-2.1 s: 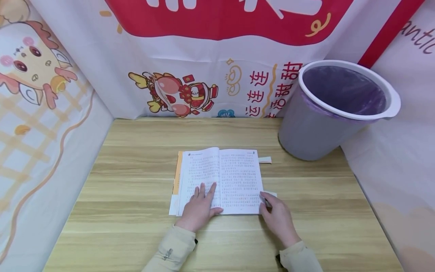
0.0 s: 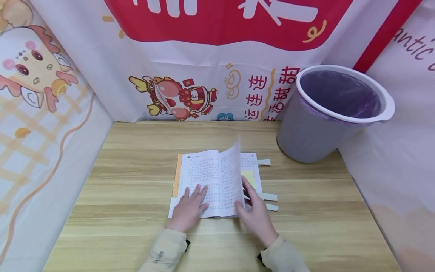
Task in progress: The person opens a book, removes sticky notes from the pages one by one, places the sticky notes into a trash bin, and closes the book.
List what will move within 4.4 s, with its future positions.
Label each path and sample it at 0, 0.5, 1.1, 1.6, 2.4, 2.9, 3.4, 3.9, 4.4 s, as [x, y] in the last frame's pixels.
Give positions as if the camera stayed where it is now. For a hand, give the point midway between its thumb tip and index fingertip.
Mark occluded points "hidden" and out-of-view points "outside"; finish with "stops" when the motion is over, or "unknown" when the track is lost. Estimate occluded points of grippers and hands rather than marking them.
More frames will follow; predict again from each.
left hand: [205, 195] [193, 199] [165, 188] [185, 177] [201, 178] [206, 180] [221, 191] [225, 199] unknown
right hand: [236, 189] [213, 196] [202, 203] [201, 205] [201, 206] [228, 189] [239, 186] stops

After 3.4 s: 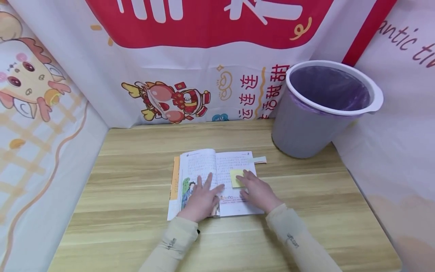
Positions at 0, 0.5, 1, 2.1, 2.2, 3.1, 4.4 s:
yellow square sticky note: [239, 178] [239, 177] [239, 177] [240, 174] [240, 174] [240, 171] [261, 153]
left hand: [218, 191] [223, 199] unknown
right hand: [236, 185] [234, 184] [234, 183] [237, 180] [237, 179] [242, 172] [265, 154]

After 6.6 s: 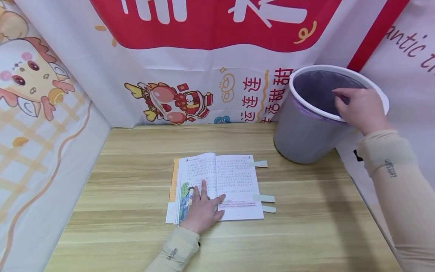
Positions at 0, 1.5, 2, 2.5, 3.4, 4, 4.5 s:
right hand: [332, 95] [305, 152] [288, 182] [275, 193] [260, 196] stops

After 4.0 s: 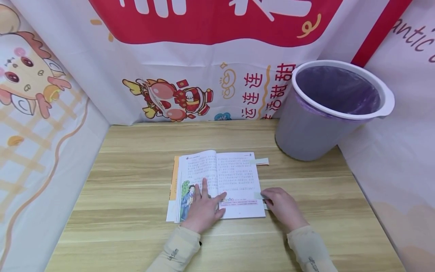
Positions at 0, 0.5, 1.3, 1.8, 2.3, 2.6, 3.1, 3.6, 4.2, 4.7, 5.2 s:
pale green sticky tab: [260, 196] [260, 195] [262, 194] [262, 193] [274, 185] [278, 184] [291, 174] [309, 155] [349, 105] [344, 81] [331, 86]
right hand: [260, 196] [259, 195] [265, 193] [265, 193] [274, 187] [280, 186] [295, 178] [315, 161] [361, 109] [355, 83] [339, 87]

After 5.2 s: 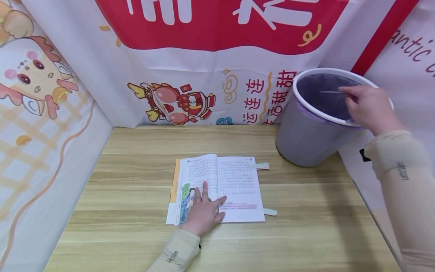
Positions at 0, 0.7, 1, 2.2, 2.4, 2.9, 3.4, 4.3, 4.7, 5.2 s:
right hand: [338, 94] [331, 92] [321, 104] [266, 166] [263, 169] [255, 170] stops

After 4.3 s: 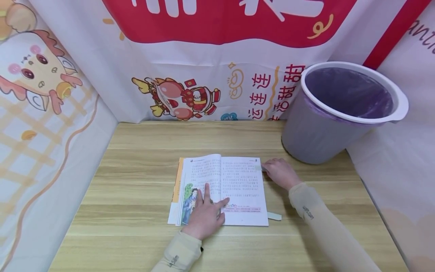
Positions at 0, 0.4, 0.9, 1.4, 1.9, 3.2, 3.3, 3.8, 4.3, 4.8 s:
pale green sticky tab: [260, 168] [260, 168] [261, 167] [265, 164] [278, 152] [357, 78] [356, 78] [343, 86] [333, 96] [334, 93]
right hand: [261, 167] [260, 167] [262, 167] [268, 163] [282, 153] [365, 85] [363, 86] [349, 90] [340, 97] [339, 94]

